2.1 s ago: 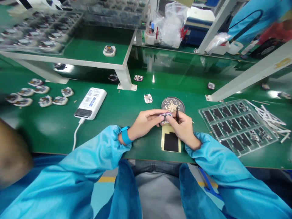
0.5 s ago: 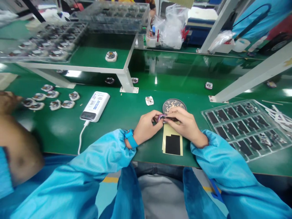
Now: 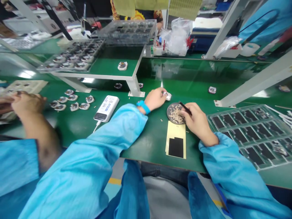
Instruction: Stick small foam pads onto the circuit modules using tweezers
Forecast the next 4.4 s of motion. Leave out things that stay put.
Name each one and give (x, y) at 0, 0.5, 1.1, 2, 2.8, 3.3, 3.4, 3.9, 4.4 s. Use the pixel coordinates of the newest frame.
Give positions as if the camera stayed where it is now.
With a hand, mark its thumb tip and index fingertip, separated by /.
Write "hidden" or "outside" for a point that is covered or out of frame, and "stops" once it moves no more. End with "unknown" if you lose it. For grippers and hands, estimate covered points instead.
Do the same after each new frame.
black tweezers: (186, 109) (200, 107) (193, 129) (197, 122) (190, 127) (191, 126) (191, 125) (186, 126) (187, 125)
white and purple circuit module: (167, 96) (143, 90) stops
white and purple circuit module: (140, 85) (153, 107) (168, 133) (161, 122) (160, 123) (159, 124) (159, 124) (158, 121) (160, 124)
left hand: (166, 96)/(167, 94) (154, 82)/(151, 81) (169, 140)/(173, 130) (171, 126)/(167, 122) (169, 126)/(169, 122) (168, 126)/(170, 122) (168, 127)/(170, 122) (170, 127)/(170, 121) (171, 129)/(171, 122)
right hand: (182, 112)/(181, 110) (193, 108)/(188, 115) (182, 134)/(183, 131) (183, 123)/(185, 121) (177, 128)/(177, 127) (177, 129)/(178, 126) (177, 130)/(178, 126) (180, 131)/(180, 129) (174, 127)/(175, 124)

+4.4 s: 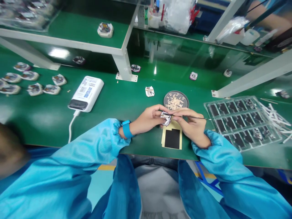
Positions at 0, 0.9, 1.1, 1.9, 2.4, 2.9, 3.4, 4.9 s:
black tweezers: (188, 117) (270, 117) (268, 133) (198, 100) (180, 109) (181, 107) (182, 109) (180, 110)
white and purple circuit module: (166, 119) (175, 120) (174, 122) (164, 115) (169, 110) (172, 111) (174, 112) (168, 111)
small circuit board: (257, 133) hidden hidden (178, 107) (166, 109) (166, 111) (166, 112) hidden
left hand: (170, 121)/(169, 113) (171, 122)/(164, 110) (171, 123)/(168, 113) (164, 104)/(162, 109) (163, 114)/(168, 103) (166, 117)/(172, 105) (169, 116)/(172, 106) (164, 113)/(170, 108)
right hand: (173, 119)/(174, 116) (258, 115)/(258, 121) (256, 131)/(263, 136) (181, 110)/(180, 107) (167, 115)/(169, 116) (169, 112)/(171, 117) (167, 113)/(169, 108) (169, 112)/(170, 110)

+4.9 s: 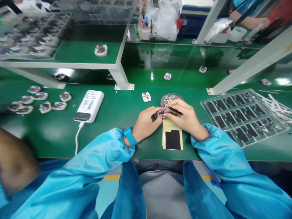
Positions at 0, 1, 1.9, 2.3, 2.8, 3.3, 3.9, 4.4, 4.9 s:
black tweezers: (175, 111) (171, 115) (186, 101) (195, 99) (183, 115) (182, 116) (187, 116) stops
white and purple circuit module: (160, 113) (160, 114) (146, 75) (141, 75) (130, 76) stops
white and purple circuit module: (167, 77) (167, 77) (167, 77) (161, 74) (159, 120) (164, 125) stops
left hand: (162, 116)/(166, 111) (162, 117)/(165, 112) (149, 76)/(148, 73) (159, 78)/(160, 70) (167, 114)/(162, 116) (166, 124)/(169, 120) stops
right hand: (165, 115)/(166, 112) (167, 116)/(164, 114) (182, 100)/(180, 100) (189, 95)/(184, 104) (174, 123)/(177, 120) (173, 123)/(176, 120) (174, 122)/(176, 119) (173, 122)/(174, 121) (173, 124)/(176, 122)

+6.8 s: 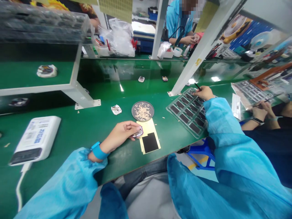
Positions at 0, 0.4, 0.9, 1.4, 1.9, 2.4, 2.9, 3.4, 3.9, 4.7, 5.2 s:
black tweezers: (198, 87) (188, 95) (150, 112) (146, 117) (147, 116) (147, 113) (147, 114) (146, 112) (146, 110) (149, 114) (143, 117)
white and purple circuit module: (138, 131) (137, 132) (126, 126) (127, 122) (129, 121) (129, 121) (130, 120) (132, 120) (137, 116) (132, 119) (129, 120)
small circuit board: hidden (181, 99) (140, 122) (137, 121) (138, 120) (138, 121) (139, 119) hidden hidden hidden hidden
left hand: (142, 127)/(141, 129) (143, 126)/(142, 128) (132, 118)/(136, 118) (133, 123)/(137, 115) (139, 125)/(138, 114) (139, 124)/(138, 114) (140, 125)/(138, 114) (139, 123)/(141, 117) (140, 120)/(139, 115) (138, 122)/(140, 116) (138, 122)/(140, 116)
right hand: (193, 95)/(197, 93) (182, 101)/(181, 97) (140, 122)/(142, 117) (141, 123)/(144, 117) (140, 121)/(146, 118) (140, 119)/(146, 117) (138, 123)/(141, 116) (136, 121)/(140, 119) (135, 117)/(140, 118) (140, 119)/(141, 118) (141, 120)/(138, 118)

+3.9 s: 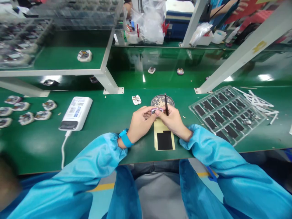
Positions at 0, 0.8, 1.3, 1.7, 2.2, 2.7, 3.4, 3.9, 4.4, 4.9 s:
black tweezers: (167, 105) (169, 110) (162, 112) (171, 101) (175, 109) (172, 114) (175, 113) (174, 115) (173, 113) (174, 116)
white and purple circuit module: (157, 111) (154, 114) (151, 114) (137, 81) (131, 81) (119, 81) stops
white and purple circuit module: (151, 70) (151, 70) (151, 70) (151, 70) (152, 98) (153, 127) (148, 126) (147, 126) stops
left hand: (158, 114)/(158, 109) (156, 116)/(159, 110) (156, 116)/(159, 110) (138, 81)/(137, 78) (147, 75)/(144, 67) (160, 125)/(156, 121) (156, 124)/(154, 118) (157, 124)/(155, 119) (155, 125)/(155, 119) (155, 124)/(156, 116)
right hand: (154, 111)/(158, 112) (159, 114)/(160, 113) (159, 115)/(157, 112) (168, 102)/(167, 102) (166, 114)/(168, 116) (165, 124)/(165, 122) (163, 120)/(164, 119) (163, 121)/(162, 120) (163, 121)/(163, 119) (164, 125)/(165, 123)

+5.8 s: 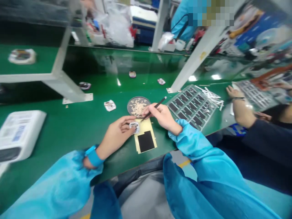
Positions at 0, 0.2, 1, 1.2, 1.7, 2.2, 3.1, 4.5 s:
black tweezers: (154, 108) (189, 93) (195, 93) (196, 93) (148, 111) (148, 110) (146, 112) (143, 113)
white and purple circuit module: (135, 127) (132, 126) (132, 127) (131, 125) (127, 121) (129, 120) (131, 121) (131, 120)
small circuit board: hidden hidden hidden (179, 102) (133, 120) (133, 118) (131, 120) (130, 120)
left hand: (138, 128)/(135, 119) (137, 128)/(134, 117) (133, 118)/(137, 121) (131, 119)/(136, 118) (129, 122)/(132, 114) (132, 122)/(133, 112) (134, 125)/(134, 112) (137, 126)/(136, 112)
right hand: (150, 107)/(148, 115) (185, 89)/(180, 98) unknown

